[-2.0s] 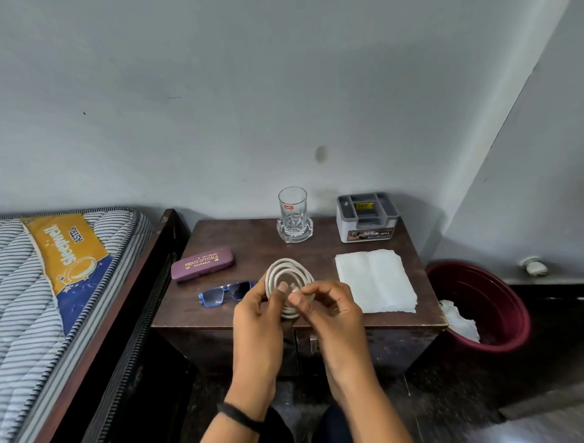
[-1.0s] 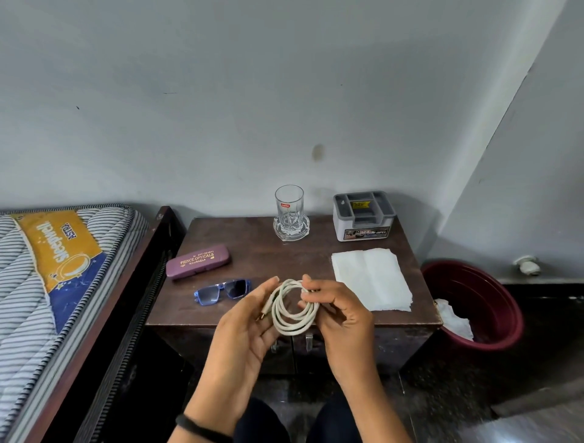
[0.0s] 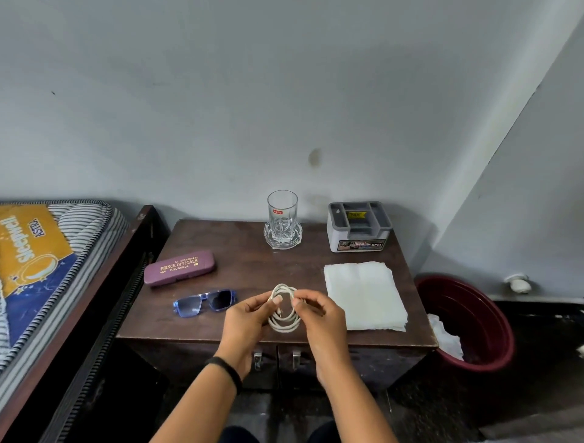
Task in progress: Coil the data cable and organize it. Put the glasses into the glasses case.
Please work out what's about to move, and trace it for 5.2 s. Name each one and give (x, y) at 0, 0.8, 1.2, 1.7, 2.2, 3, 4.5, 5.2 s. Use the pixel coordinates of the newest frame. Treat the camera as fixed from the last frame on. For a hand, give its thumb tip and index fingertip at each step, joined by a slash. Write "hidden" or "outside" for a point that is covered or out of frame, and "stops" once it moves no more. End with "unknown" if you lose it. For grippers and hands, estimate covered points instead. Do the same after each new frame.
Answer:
white data cable: (284, 309) (284, 278) (284, 275) (283, 277) (283, 282) (282, 281) stops
left hand: (281, 301)/(282, 295) (277, 270)/(276, 264) (274, 271)/(274, 257) (276, 282)/(276, 259) (284, 292)/(276, 265) (278, 294)/(269, 264) (172, 277)/(138, 255) (173, 278)/(158, 248)
right hand: (293, 299)/(293, 292) (291, 276)/(293, 269) (290, 270)/(299, 257) (280, 286)/(292, 267) (288, 294)/(292, 264) (293, 297)/(292, 265) (201, 275)/(205, 245) (187, 269)/(182, 245)

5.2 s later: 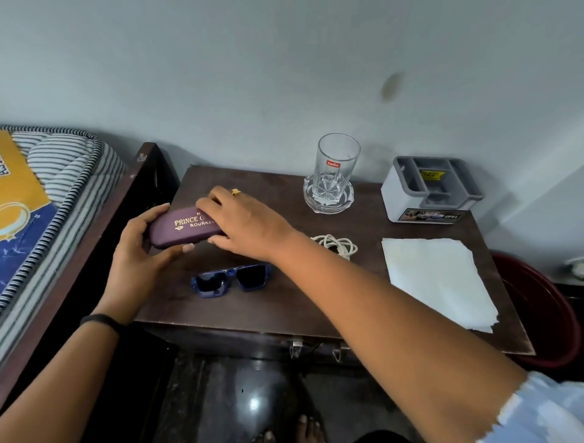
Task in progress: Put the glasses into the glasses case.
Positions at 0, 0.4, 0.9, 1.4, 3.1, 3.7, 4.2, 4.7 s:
purple glasses case: (189, 227) (266, 242) (325, 322) (330, 321) (236, 291) (325, 271) (332, 278) (328, 298)
blue sunglasses: (231, 279) (231, 279) (231, 279) (231, 279) (315, 174) (310, 301) (330, 306) (326, 312)
left hand: (191, 247)/(170, 204) (273, 269)/(232, 202) (345, 340)/(333, 308) (362, 350)/(330, 298) (185, 331)/(201, 303) (308, 328)/(319, 281) (300, 319)/(309, 274) (302, 330)/(295, 277)
right hand: (210, 236)/(202, 202) (289, 267)/(280, 205) (354, 343)/(348, 300) (368, 331)/(354, 303) (321, 191)/(319, 178) (327, 294)/(308, 259) (402, 230)/(396, 191) (422, 272)/(374, 248)

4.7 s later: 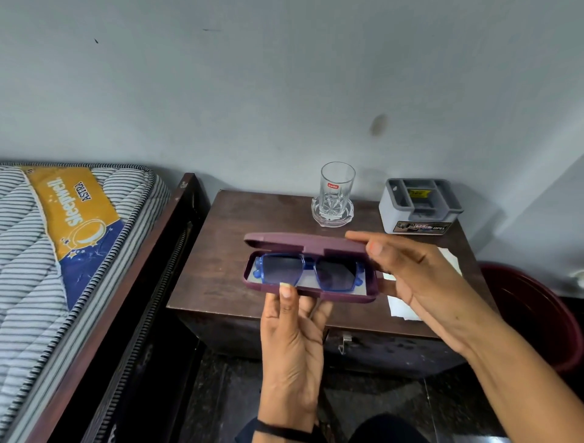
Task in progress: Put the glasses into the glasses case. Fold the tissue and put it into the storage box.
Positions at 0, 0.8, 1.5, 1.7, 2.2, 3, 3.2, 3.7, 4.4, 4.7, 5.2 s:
white data cable: (333, 257) (333, 257) (333, 257) (333, 257) (333, 257) (349, 254) (325, 243) (257, 214) (246, 212) stops
purple glasses case: (312, 267) (304, 281) (239, 257) (227, 252) (267, 251) stops
left hand: (294, 282)/(294, 259) (300, 281)/(301, 265) (230, 258)/(235, 261) (215, 253)/(220, 266) (225, 260)/(220, 281) (347, 269)/(347, 250) (316, 255)/(320, 246) (238, 233)/(234, 229) (258, 235)/(255, 234) (358, 259)/(355, 251) (436, 303)/(413, 263)
right hand: (369, 249)/(344, 238) (343, 306)/(330, 271) (260, 275)/(257, 242) (247, 272)/(245, 243) (259, 269)/(260, 233) (349, 272)/(347, 244) (324, 266)/(319, 249) (264, 221)/(246, 208) (275, 226)/(256, 205) (384, 243)/(385, 223) (454, 283)/(461, 281)

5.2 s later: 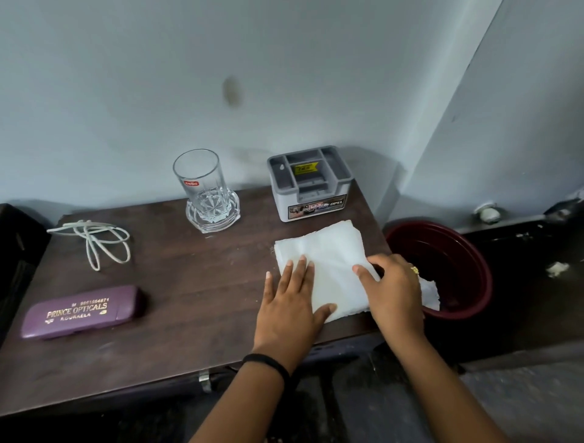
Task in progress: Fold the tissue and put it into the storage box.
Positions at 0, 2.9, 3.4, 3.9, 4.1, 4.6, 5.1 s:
white paper tissue: (327, 269) hidden hidden hidden (295, 117) (304, 127) (305, 135)

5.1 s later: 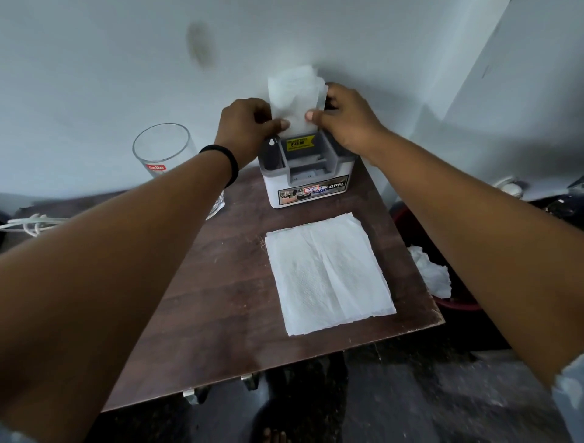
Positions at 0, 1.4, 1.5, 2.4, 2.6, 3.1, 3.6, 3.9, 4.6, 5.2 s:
white paper tissue: (328, 274) (323, 270) (325, 262) (366, 203) (323, 115) (302, 111) (300, 119) (305, 119) (302, 122) (301, 123)
left hand: (285, 123)/(270, 130) (309, 277)/(295, 276) (307, 272)/(301, 267) (328, 230)/(314, 184) (312, 160)/(311, 152) (289, 132)/(287, 121) (285, 125)/(276, 133) (290, 122)/(283, 136) (288, 126)/(276, 131) (284, 125)/(271, 120)
right hand: (300, 113)/(301, 98) (340, 270)/(352, 260) (343, 266)/(346, 254) (361, 178)/(343, 179) (327, 110)/(312, 107) (310, 140)/(319, 128) (299, 133)/(310, 111) (309, 119)/(313, 111) (309, 139)/(311, 126) (304, 125)/(317, 114)

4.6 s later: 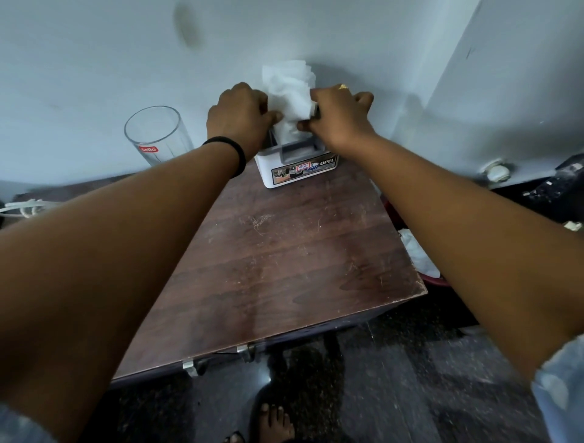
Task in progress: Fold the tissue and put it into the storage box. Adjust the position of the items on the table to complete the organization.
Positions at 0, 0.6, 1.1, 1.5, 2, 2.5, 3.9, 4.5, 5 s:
white data cable: (27, 208) (27, 208) (27, 208) (27, 208) (27, 208) (27, 208) (154, 240) (200, 275) (198, 261)
purple glasses case: (22, 307) (22, 307) (22, 307) (22, 307) (22, 307) (211, 267) (290, 225) (298, 224) (311, 245)
left hand: (278, 108)/(266, 114) (274, 107)/(261, 102) (268, 133)/(260, 112) (266, 138)/(247, 105) (9, 293)/outside (210, 293)/(192, 255) (175, 263)/(170, 236) (221, 306)/(221, 278) (213, 283)/(216, 259)
right hand: (299, 121)/(301, 108) (294, 107)/(307, 96) (320, 123)/(334, 106) (315, 130)/(352, 103) (63, 337)/(64, 259) (249, 277)/(237, 247) (297, 283)/(286, 252) (283, 245)/(290, 198) (300, 267)/(303, 224)

